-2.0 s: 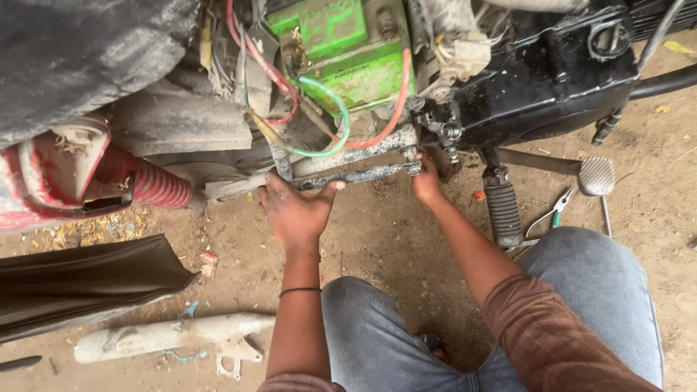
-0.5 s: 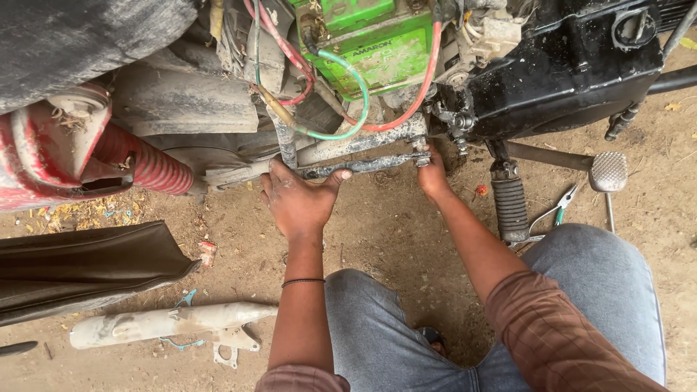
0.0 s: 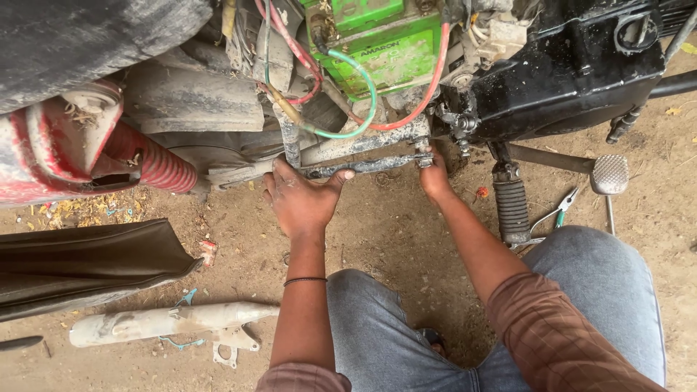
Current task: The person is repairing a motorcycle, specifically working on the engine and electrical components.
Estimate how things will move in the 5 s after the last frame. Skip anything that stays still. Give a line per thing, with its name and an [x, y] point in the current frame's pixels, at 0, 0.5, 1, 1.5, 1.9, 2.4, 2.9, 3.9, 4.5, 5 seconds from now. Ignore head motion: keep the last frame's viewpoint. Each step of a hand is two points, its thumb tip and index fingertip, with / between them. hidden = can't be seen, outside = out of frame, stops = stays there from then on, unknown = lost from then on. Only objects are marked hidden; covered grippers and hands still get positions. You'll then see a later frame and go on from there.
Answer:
gray metal bracket bar: [368, 166] [370, 166] [372, 168] [371, 166] [372, 166] [382, 162] stops
left hand: [351, 173]/[290, 168] [352, 174]/[289, 167] [353, 176]/[291, 172] [353, 176]/[288, 169] [353, 175]/[281, 161] [361, 176]/[298, 165] [365, 174]/[300, 163] stops
right hand: [422, 151]/[415, 148] [425, 150]/[416, 151] [426, 148]/[417, 149] [425, 146]/[415, 150] [429, 152]/[427, 146] [438, 155]/[434, 153] [441, 150]/[432, 149] [437, 149]/[435, 140] [438, 159]/[436, 142] [441, 150]/[433, 144]

